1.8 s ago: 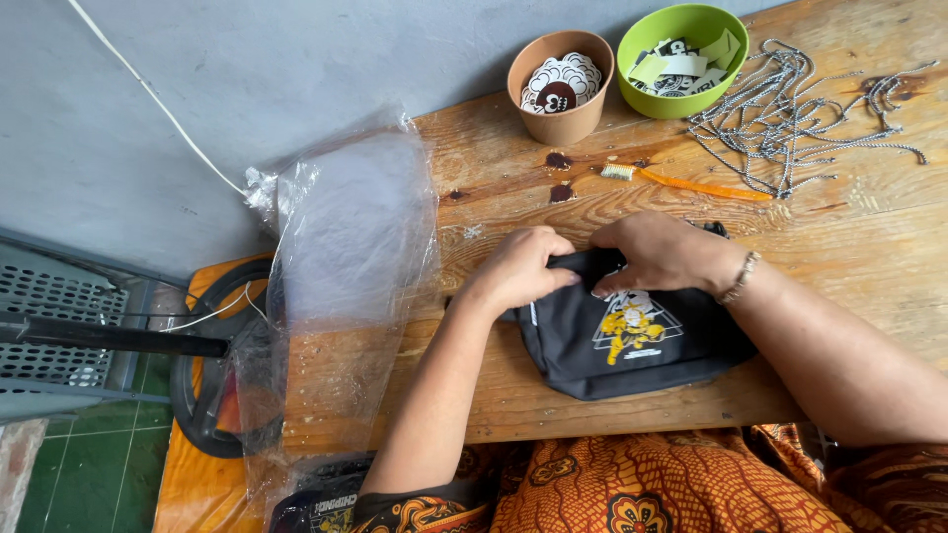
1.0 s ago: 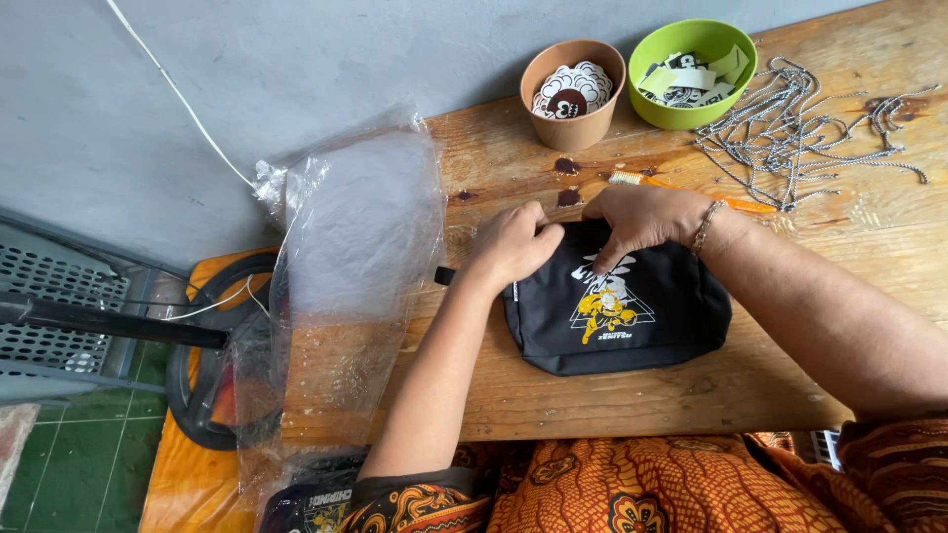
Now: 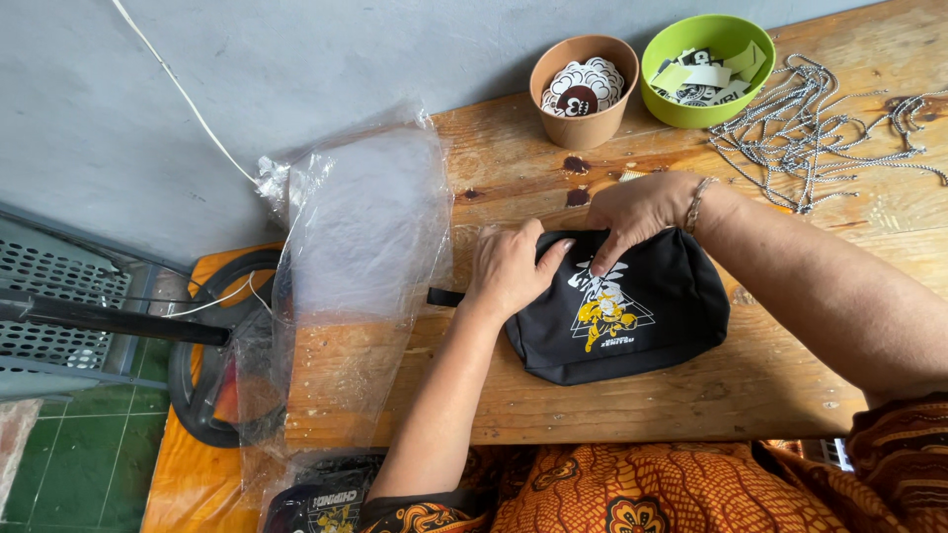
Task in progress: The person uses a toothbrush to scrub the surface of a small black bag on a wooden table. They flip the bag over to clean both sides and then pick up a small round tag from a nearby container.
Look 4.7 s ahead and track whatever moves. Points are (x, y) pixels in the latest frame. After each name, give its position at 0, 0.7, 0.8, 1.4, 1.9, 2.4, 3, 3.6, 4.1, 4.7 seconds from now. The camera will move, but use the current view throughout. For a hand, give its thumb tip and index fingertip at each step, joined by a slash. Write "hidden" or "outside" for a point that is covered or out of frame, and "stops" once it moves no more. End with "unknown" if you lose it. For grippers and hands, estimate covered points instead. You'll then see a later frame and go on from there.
black pouch with printed graphic: (616, 308) (623, 311) (621, 308) (621, 309) (619, 308) (613, 311) (613, 311) (610, 312) (613, 306) (567, 253)
left hand: (567, 244)/(538, 245) (588, 253)/(579, 240) (623, 267)/(591, 246) (650, 322)/(596, 259) (643, 323)/(595, 256) (627, 327)/(590, 265) (639, 336)/(576, 247) (642, 332)/(583, 259) (599, 255)/(588, 283) (557, 241)/(548, 217)
right hand: (594, 264)/(595, 253) (593, 281)/(585, 259) (589, 277)/(585, 258) (630, 266)/(622, 233) (646, 258)/(648, 232) (616, 274)/(662, 269) (580, 265)/(586, 251) (614, 259)/(622, 235) (629, 277)/(650, 266) (577, 294)/(598, 263)

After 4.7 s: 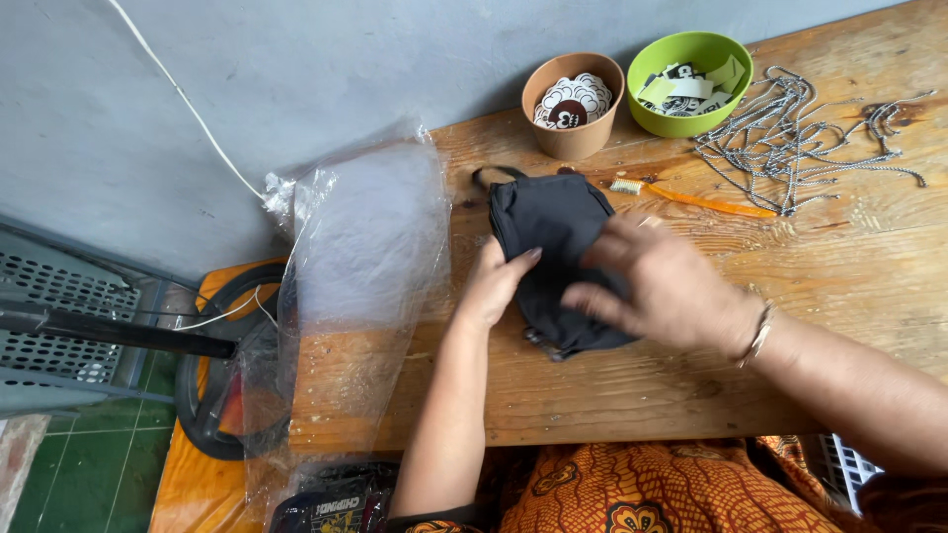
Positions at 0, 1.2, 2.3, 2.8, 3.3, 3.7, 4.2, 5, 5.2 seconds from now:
black pouch with printed graphic: (560, 259) (568, 266) (562, 268) (566, 268) (571, 268) (571, 266) (573, 264) (591, 259) (608, 270)
orange toothbrush: (693, 200) (653, 205) (595, 225) (664, 224) (664, 214) (683, 232) (671, 232) (642, 226) (622, 252)
left hand: (551, 248)/(543, 225) (589, 273)/(546, 235) (611, 293)/(525, 217) (599, 293)/(550, 220) (607, 297)/(562, 219) (609, 294)/(559, 218) (615, 294)/(557, 218) (583, 238)/(557, 193) (612, 233)/(584, 182)
right hand: (569, 296)/(589, 267) (662, 219)/(643, 200) (597, 242)/(578, 235) (678, 224)/(661, 215) (672, 216)/(661, 206) (706, 232)/(686, 230) (692, 233)/(671, 237) (656, 235)/(646, 227) (642, 257)/(633, 254)

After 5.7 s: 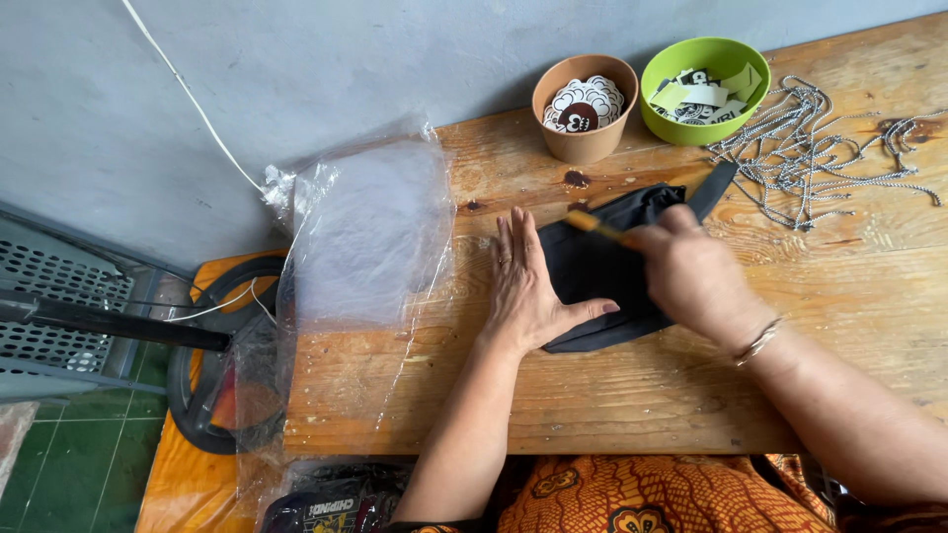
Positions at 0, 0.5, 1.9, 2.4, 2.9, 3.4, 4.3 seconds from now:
black pouch with printed graphic: (607, 271) (611, 274) (610, 264) (620, 258) (606, 251) stops
orange toothbrush: (628, 240) (672, 228) (630, 263) (734, 252) (723, 230) (669, 224) (645, 229)
left hand: (616, 313)/(527, 215) (555, 274)/(516, 214) (571, 261)/(551, 215) (565, 261)/(552, 224) (555, 257)/(537, 216) (546, 260)/(541, 216) (543, 267)/(537, 228)
right hand: (648, 255)/(625, 243) (690, 245)/(672, 221) (638, 266)/(632, 260) (760, 252)/(745, 247) (754, 229)/(735, 225) (676, 232)/(673, 220) (658, 231)/(648, 227)

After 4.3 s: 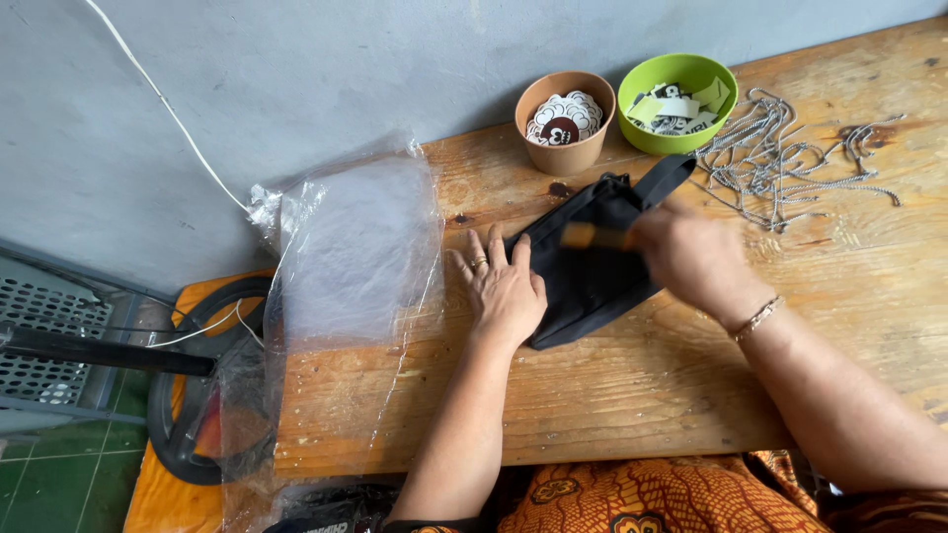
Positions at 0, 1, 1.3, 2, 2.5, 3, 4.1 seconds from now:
black pouch with printed graphic: (587, 264) (580, 287) (574, 283) stops
orange toothbrush: (628, 238) (662, 219) (644, 236) (608, 242) (640, 201) (642, 193) (647, 219)
left hand: (532, 279)/(524, 240) (554, 234)/(542, 230) (527, 217)/(527, 219) (534, 211)/(526, 199) (520, 209)/(517, 197) (529, 213)/(526, 195) (625, 274)/(555, 197)
right hand: (641, 240)/(632, 237) (672, 231)/(674, 220) (658, 237)/(653, 231) (616, 245)/(620, 240) (643, 208)/(649, 197) (648, 204)/(654, 201) (653, 221)/(649, 212)

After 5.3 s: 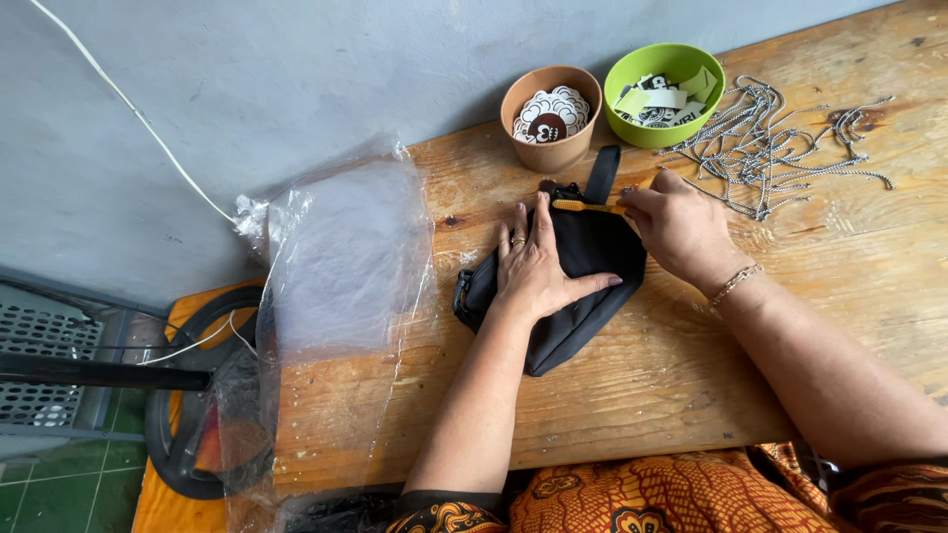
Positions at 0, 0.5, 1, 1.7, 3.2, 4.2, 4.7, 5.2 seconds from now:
orange toothbrush: (622, 210) (622, 210) (636, 251) (613, 305) (628, 260) (650, 180) (692, 189) (667, 220)
left hand: (617, 282)/(544, 193) (616, 281)/(539, 195) (559, 220)/(546, 197) (585, 251)/(560, 202) (547, 222)/(532, 186) (520, 211)/(511, 186) (564, 237)/(518, 207) (525, 232)/(507, 253)
right hand: (629, 211)/(623, 203) (623, 212)/(622, 200) (646, 248)/(645, 245) (623, 305)/(611, 300) (640, 257)/(636, 256) (663, 176)/(670, 177) (712, 195)/(722, 193) (642, 215)/(665, 206)

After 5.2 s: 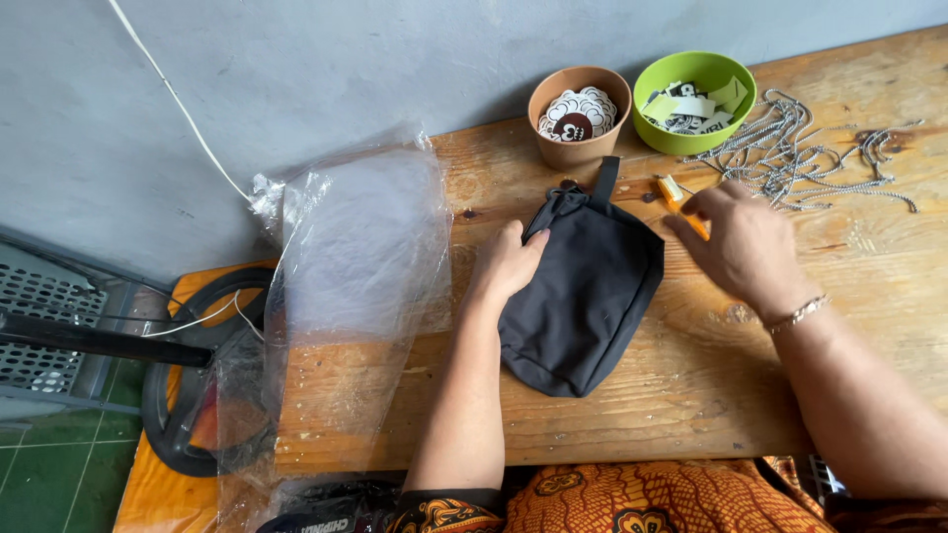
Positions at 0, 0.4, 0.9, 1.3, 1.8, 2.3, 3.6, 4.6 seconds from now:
black pouch with printed graphic: (579, 290) (608, 282) (663, 275) (663, 292) (617, 263) (600, 281) (587, 285) (584, 291)
orange toothbrush: (699, 227) (737, 251) stops
left hand: (544, 231)/(524, 251) (577, 231)/(581, 231) (571, 230)/(566, 230) (586, 260)/(576, 239) (542, 230)/(529, 222) (541, 242)/(534, 239) (533, 255)/(529, 247) (597, 229)/(584, 230)
right hand: (665, 222)/(688, 214) (580, 309)/(603, 230) (696, 279)/(661, 235) (671, 248)/(630, 235) (667, 220)/(663, 173) (645, 226)/(654, 184) (551, 331)/(574, 264) (593, 299)/(615, 251)

